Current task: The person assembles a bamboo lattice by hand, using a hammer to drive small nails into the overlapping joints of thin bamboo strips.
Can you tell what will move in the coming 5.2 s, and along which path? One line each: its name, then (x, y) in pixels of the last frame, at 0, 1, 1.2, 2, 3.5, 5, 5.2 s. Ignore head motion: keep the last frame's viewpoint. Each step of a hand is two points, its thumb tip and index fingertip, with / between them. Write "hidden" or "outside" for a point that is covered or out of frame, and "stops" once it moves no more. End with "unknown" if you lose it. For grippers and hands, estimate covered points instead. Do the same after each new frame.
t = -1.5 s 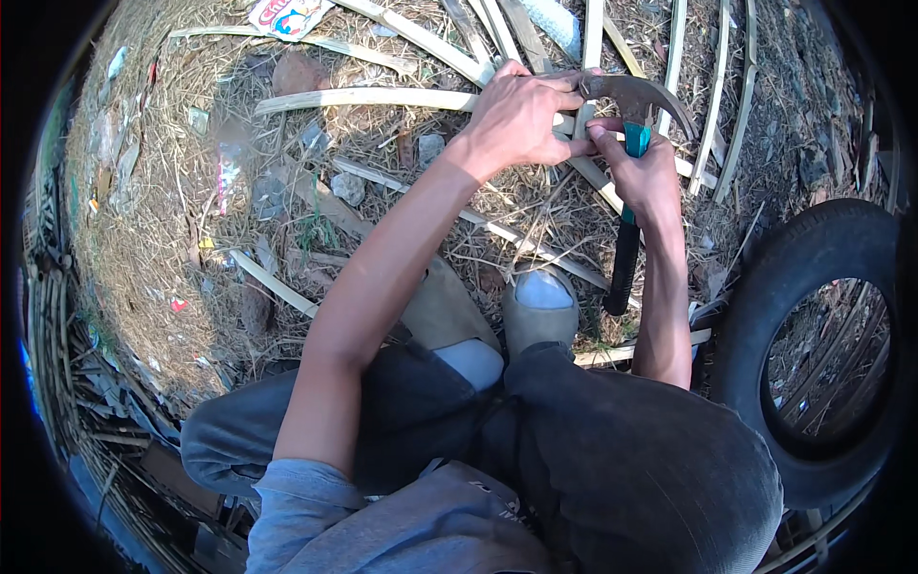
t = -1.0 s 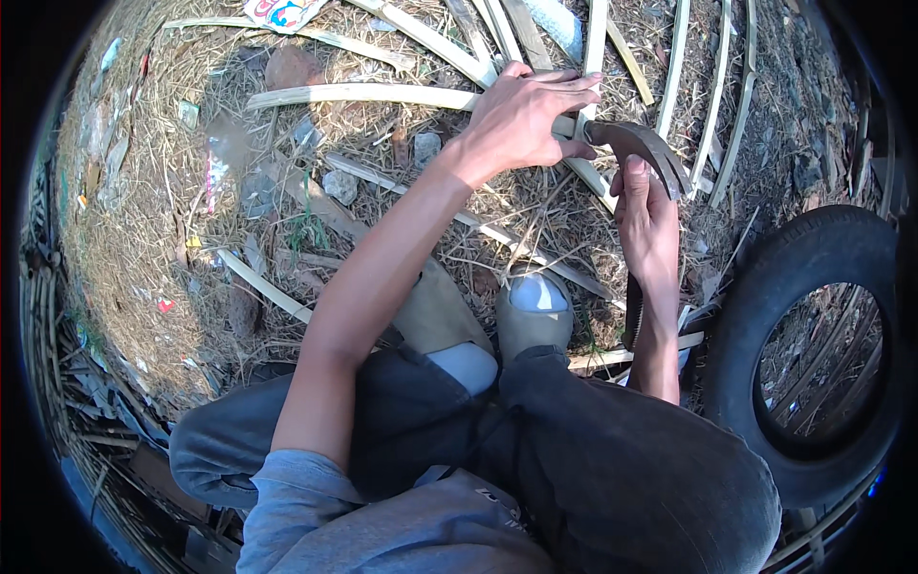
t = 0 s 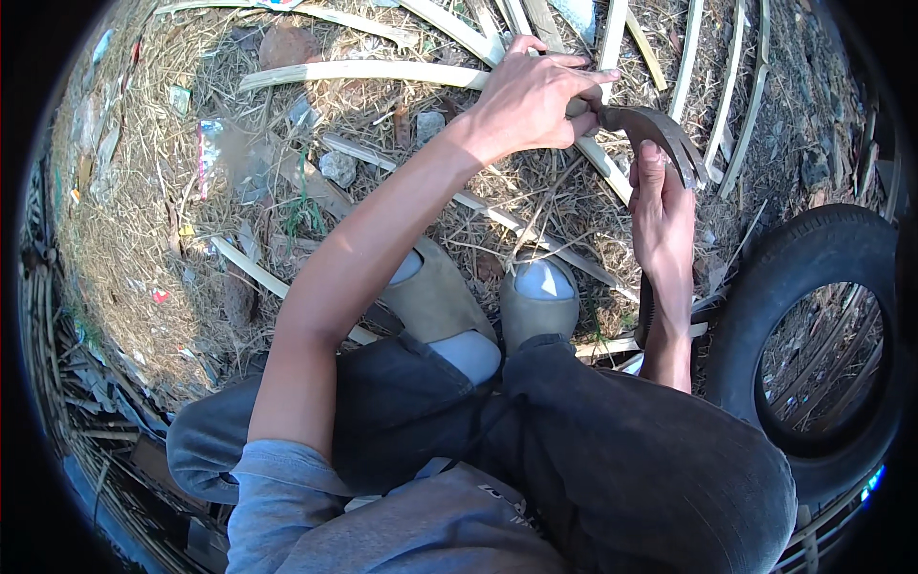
claw hammer with teal and black handle: (654, 179) (708, 209) (684, 190) (694, 188) (682, 250) (654, 201) (688, 227)
left hand: (593, 122)/(592, 111) (599, 116)/(611, 76) (601, 116)/(633, 67) (603, 120)/(607, 88) (609, 147)/(639, 104) (611, 152)/(627, 100) (615, 155)/(631, 102)
right hand: (652, 142)/(633, 137) (702, 163)/(684, 135) (674, 146)/(661, 123) (689, 146)/(677, 126) (644, 214)/(649, 199) (646, 178)/(639, 168) (663, 194)/(656, 187)

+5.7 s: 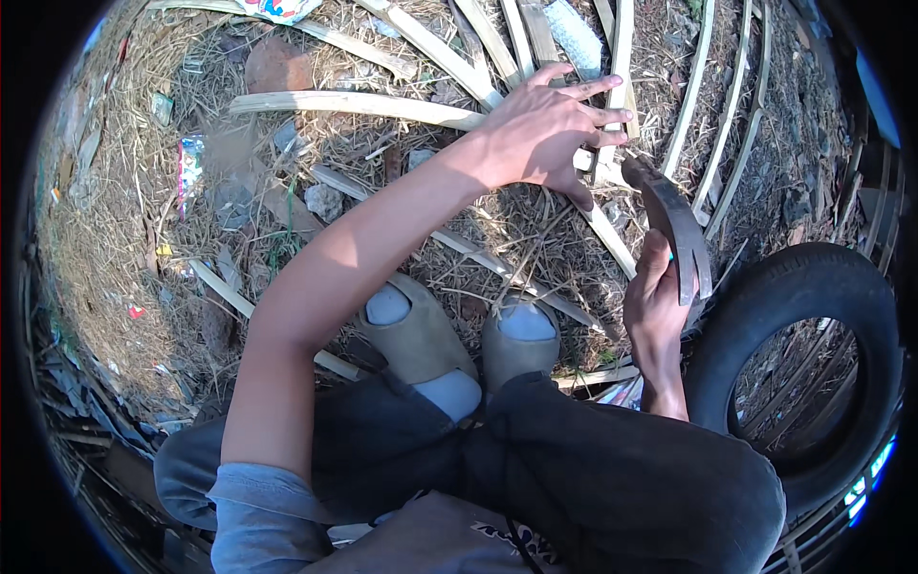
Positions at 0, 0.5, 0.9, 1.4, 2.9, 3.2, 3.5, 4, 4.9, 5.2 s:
claw hammer with teal and black handle: (664, 258) (646, 239) (690, 276) (650, 213) (646, 188) (636, 188) (655, 176) (642, 183) (654, 178) (654, 178)
left hand: (588, 206)/(620, 139) (571, 199)/(612, 133) (578, 203)/(625, 138) (567, 205)/(609, 135) (587, 187)/(598, 154) (585, 181)/(597, 146) (595, 167)/(580, 164) (595, 183)/(585, 179) (576, 186)/(617, 113) (574, 186)/(616, 115)
right hand: (650, 231)/(641, 211) (628, 224)/(625, 195) (672, 257)/(661, 252) (594, 184)/(626, 187) (603, 164)/(623, 154) (605, 161)/(623, 154) (604, 167)/(609, 145) (610, 160)/(617, 147) (593, 179)/(598, 186) (591, 186)/(597, 196)

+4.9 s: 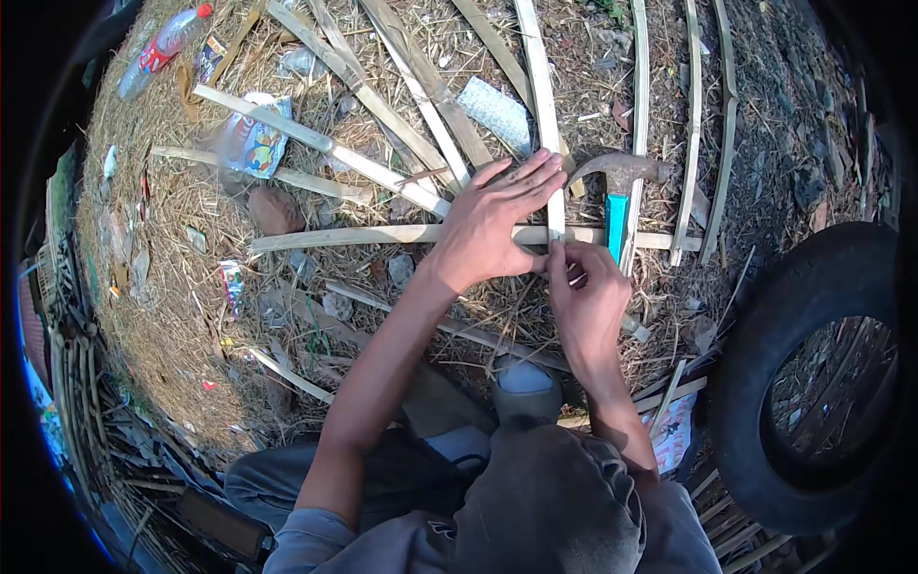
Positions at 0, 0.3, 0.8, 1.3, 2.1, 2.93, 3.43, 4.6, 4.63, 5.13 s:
claw hammer with teal and black handle: (615, 237) (615, 237) (615, 237) (615, 237) (615, 237) (615, 237) (615, 237) (656, 254) (666, 257) (610, 308)
left hand: (547, 255)/(567, 174) (545, 255)/(567, 177) (547, 256)/(569, 178) (545, 266)/(563, 186) (557, 259)/(570, 184) (555, 255)/(570, 178) (548, 257)/(559, 217) (550, 236)/(553, 235) stops
right hand: (557, 248)/(565, 251) (559, 253)/(567, 261) (565, 240)/(571, 248) (562, 260)/(568, 257) (569, 248)/(571, 245) (571, 227)/(570, 227) (565, 234)/(569, 231) (646, 256)/(664, 243) (654, 260)/(665, 252) (611, 306)/(606, 311)

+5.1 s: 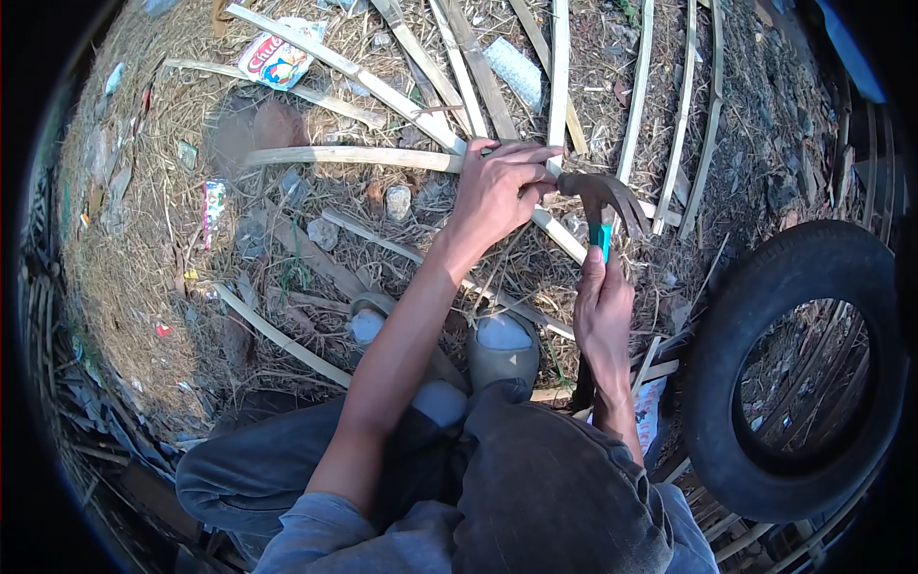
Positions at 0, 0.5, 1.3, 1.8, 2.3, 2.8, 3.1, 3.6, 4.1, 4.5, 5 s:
claw hammer with teal and black handle: (600, 255) (612, 259) (614, 232) (598, 240) (609, 245) (601, 240) (637, 258) (599, 254) (600, 245) (636, 254) (645, 241)
long pale bamboo strip: (430, 126) (430, 126) (430, 126) (436, 125) (511, 113) stops
left hand: (543, 188)/(551, 187) (554, 194)/(562, 170) (555, 199)/(535, 168) (557, 202)/(531, 175) (553, 193)/(528, 169) (554, 189)/(532, 158) (549, 191)/(548, 163) stops
right hand: (600, 254)/(591, 266) (604, 255)/(594, 269) (571, 226)/(593, 220) (564, 243)/(583, 230) (574, 241)/(596, 241) (560, 238)/(586, 239) (591, 237)/(608, 258) (601, 247)/(580, 267) (607, 243)/(595, 267) (627, 236)/(608, 263) (638, 226)/(618, 260)

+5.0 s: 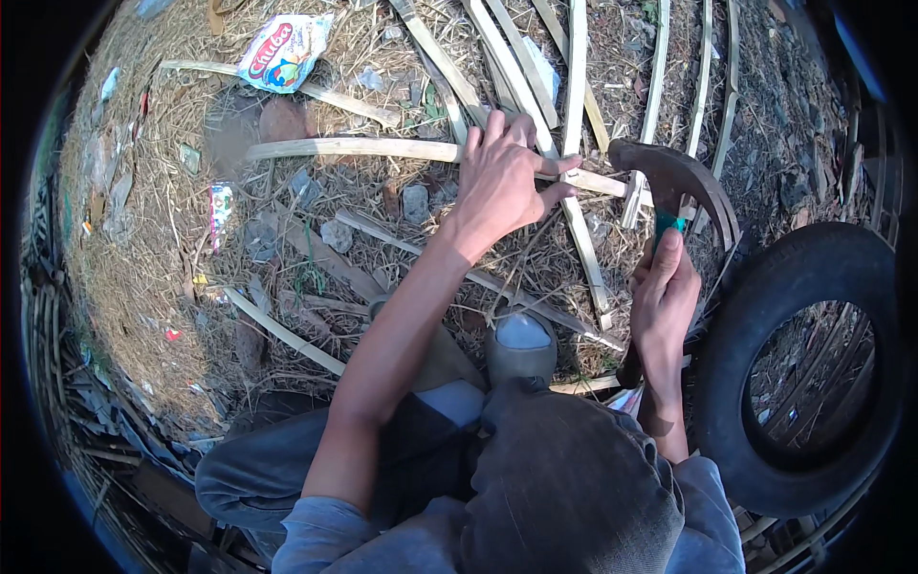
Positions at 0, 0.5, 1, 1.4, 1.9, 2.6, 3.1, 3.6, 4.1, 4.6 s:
claw hammer with teal and black handle: (666, 241) (634, 232) (607, 203) (610, 190) (618, 191) (634, 216) (642, 251) (660, 248) (638, 240) (623, 232)
left hand: (568, 192)/(567, 161) (565, 191)/(566, 160) (557, 195)/(570, 165) (558, 195)/(569, 164) (563, 190)/(573, 166) (567, 183)/(573, 174) (564, 180)/(566, 173) (575, 180)/(572, 171) (576, 188)/(582, 139) (581, 196)/(584, 138)
right hand: (659, 226)/(637, 258) (635, 226)/(627, 254) (573, 190)/(578, 181) (576, 176)/(578, 180) (579, 181)/(581, 185) (634, 198)/(614, 236) (631, 233)/(619, 257) (641, 224)/(632, 249) (627, 227)/(615, 262) (643, 211)/(637, 246)

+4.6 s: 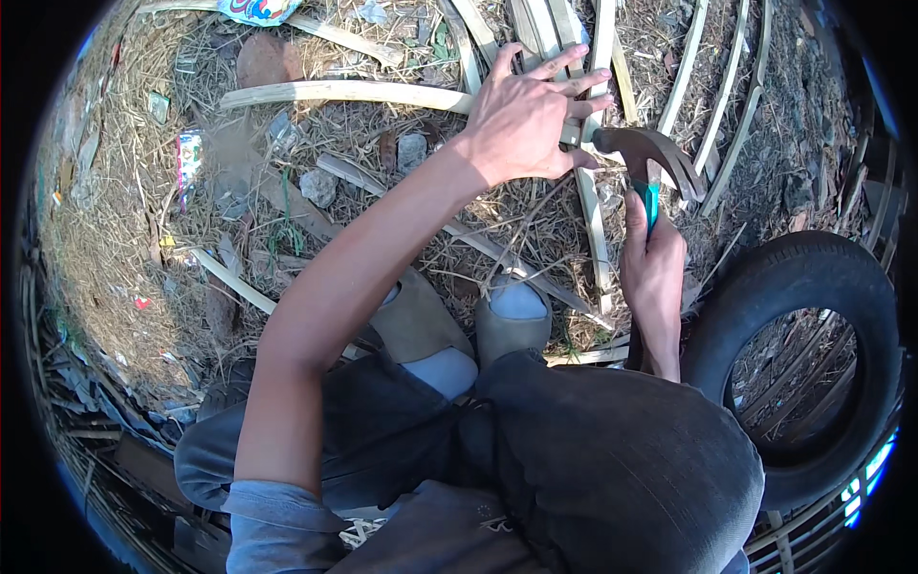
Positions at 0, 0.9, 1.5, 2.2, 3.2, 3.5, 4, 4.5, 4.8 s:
claw hammer with teal and black handle: (644, 212) (672, 247) (644, 203) (644, 173) (663, 240) (657, 236) (630, 208) (610, 192) (591, 178)
left hand: (596, 165)/(605, 105) (598, 164)/(609, 97) (590, 158)/(606, 103) (588, 164)/(598, 115) (607, 177)/(609, 101) (595, 168)/(602, 103) (588, 145)/(589, 144) (574, 149)/(574, 151) (566, 142)/(571, 143)
right hand: (671, 194)/(655, 229) (651, 226)/(637, 257) (596, 180)/(616, 191) (598, 153)/(610, 155) (675, 244)/(643, 257) (668, 245)/(638, 256) (639, 195)/(610, 225) (573, 163)/(585, 206) (556, 158)/(567, 193)

